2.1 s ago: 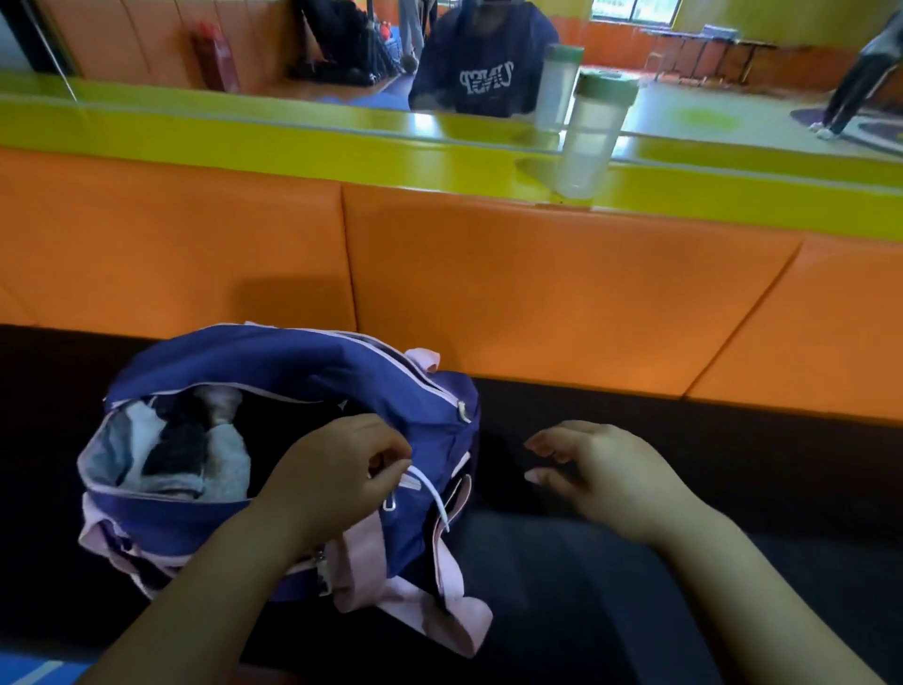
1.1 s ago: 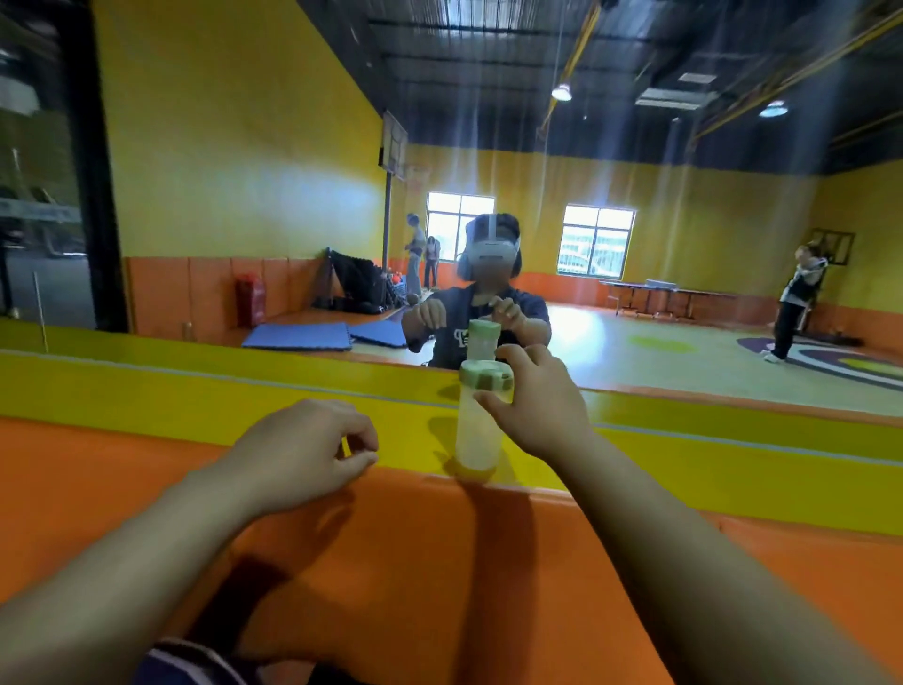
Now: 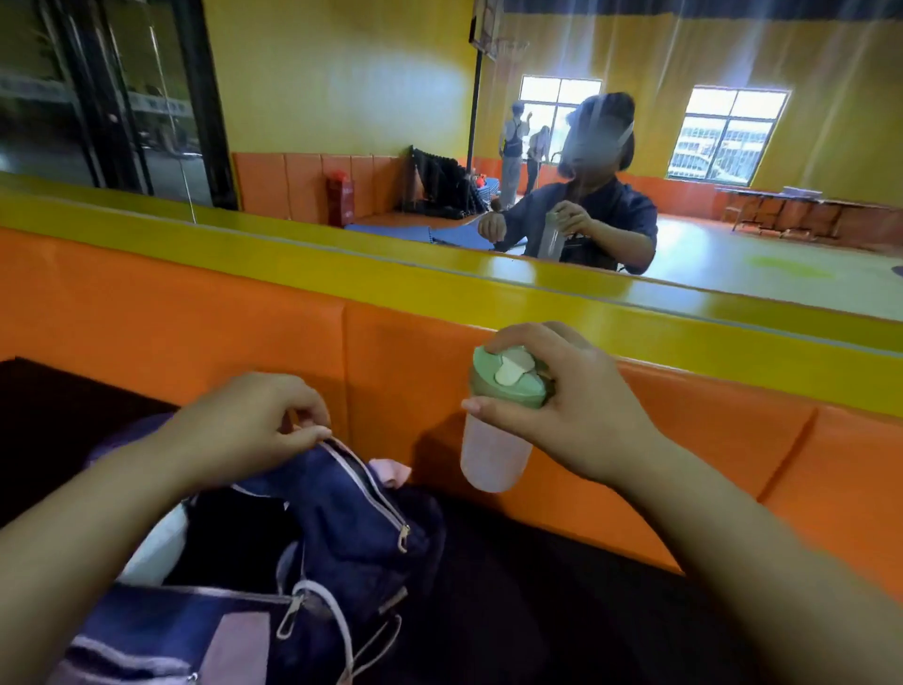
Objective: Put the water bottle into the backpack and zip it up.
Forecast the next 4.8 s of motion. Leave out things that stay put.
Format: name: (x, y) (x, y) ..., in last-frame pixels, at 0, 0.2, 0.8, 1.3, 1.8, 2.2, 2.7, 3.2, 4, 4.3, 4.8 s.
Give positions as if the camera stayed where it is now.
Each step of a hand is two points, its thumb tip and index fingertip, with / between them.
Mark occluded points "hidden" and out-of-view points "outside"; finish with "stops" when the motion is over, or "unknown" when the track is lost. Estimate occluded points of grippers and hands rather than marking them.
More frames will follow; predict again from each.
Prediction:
translucent water bottle with green lid: (501, 419) (462, 494) (265, 452) (241, 376) (212, 376) (201, 388) (200, 389) (208, 391) (234, 425) stops
navy bag with pink straps: (261, 565) (261, 565) (261, 565) (247, 556) (237, 543) (257, 543) (260, 544) (256, 530) (232, 510) stops
left hand: (331, 436)/(326, 442) (278, 494)/(275, 497) (111, 499)/(112, 496) (202, 427)/(217, 423) (202, 423)/(177, 443) (194, 438)/(215, 436) (206, 430)/(221, 423) (212, 403)/(239, 399) (201, 396)/(246, 386) (200, 398)/(244, 389) (189, 398)/(234, 387)
right hand: (467, 407)/(482, 351) (427, 486)/(443, 416) (257, 450)/(303, 402) (259, 390)/(312, 334) (222, 398)/(253, 345) (210, 416)/(242, 363) (207, 418)/(226, 357) (223, 421)/(209, 367) (256, 426)/(240, 408) (239, 432)/(239, 422) (266, 423)/(249, 426)

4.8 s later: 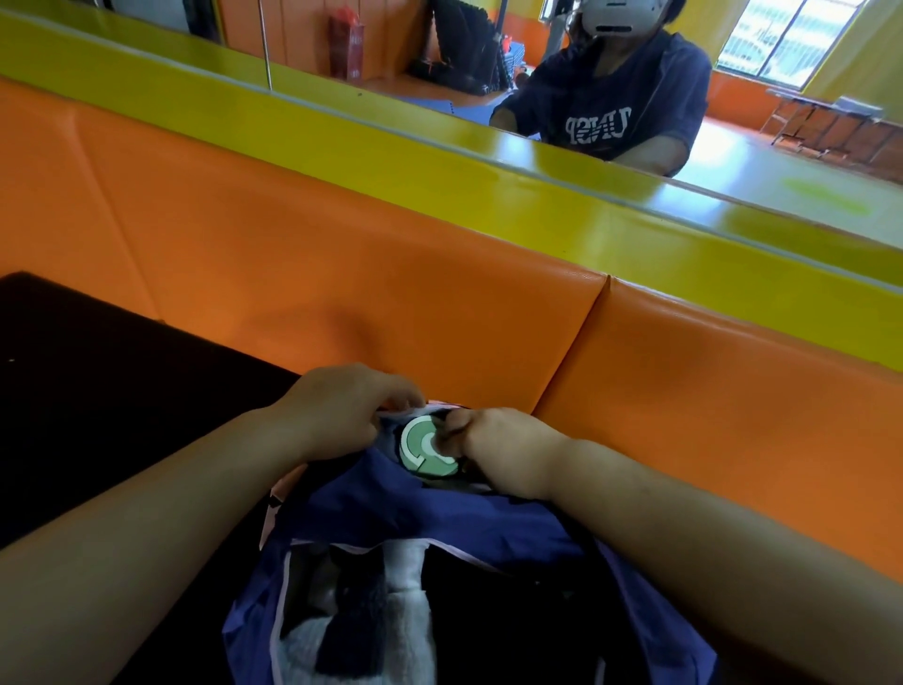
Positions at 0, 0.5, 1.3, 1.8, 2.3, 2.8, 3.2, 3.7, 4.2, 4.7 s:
navy bag with pink straps: (451, 572) (463, 615) outside outside (514, 675) (490, 643) (526, 678) outside outside (503, 673)
left hand: (372, 416)/(431, 399) (407, 445)/(423, 440) outside outside (513, 665)/(514, 591) outside outside outside (514, 677)/(495, 680) (330, 624)/(348, 636)
right hand: (470, 447)/(436, 443) (507, 478)/(487, 459) outside outside outside outside outside outside outside outside/(529, 680)

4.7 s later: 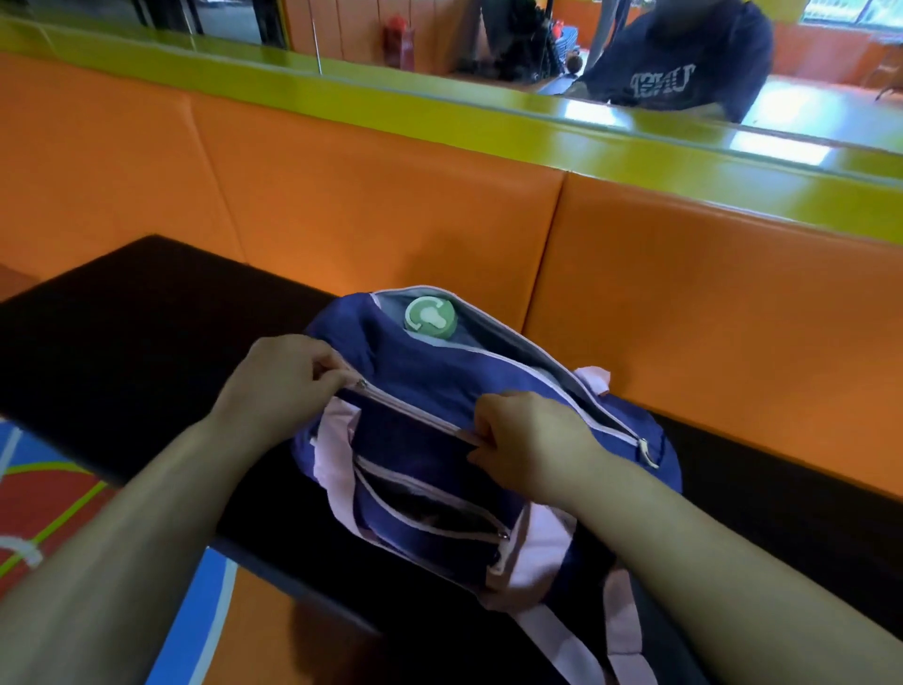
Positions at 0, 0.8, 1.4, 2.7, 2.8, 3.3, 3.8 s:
navy bag with pink straps: (473, 445) (459, 433) (460, 433) (466, 425) (465, 424) (462, 434) (465, 439)
left hand: (348, 374)/(359, 382) (308, 339)/(298, 337) (571, 402)/(557, 399) (628, 394)/(622, 394) (588, 366)/(586, 367) (539, 337)/(540, 339) (465, 313)/(464, 313)
right hand: (465, 439)/(481, 426) (408, 424)/(430, 416) (643, 441)/(666, 442) (649, 437)/(650, 431) (659, 440)/(658, 439) (562, 367)/(567, 364) (482, 340)/(491, 335)

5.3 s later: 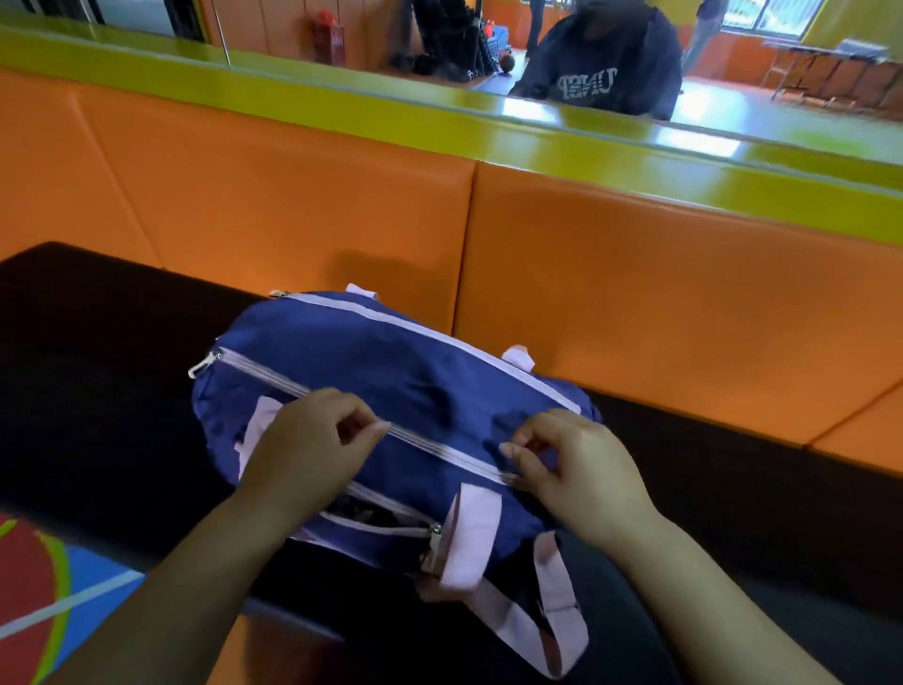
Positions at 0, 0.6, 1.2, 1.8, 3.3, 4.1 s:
left hand: (392, 422)/(372, 434) (439, 535)/(421, 542) (318, 492)/(312, 503) (224, 468)/(233, 472) (550, 469)/(518, 462) (387, 639)/(362, 609)
right hand: (506, 445)/(516, 452) (472, 565)/(470, 526) (442, 540)/(451, 521) (405, 521)/(408, 515) (662, 506)/(671, 491) (625, 667)/(630, 619)

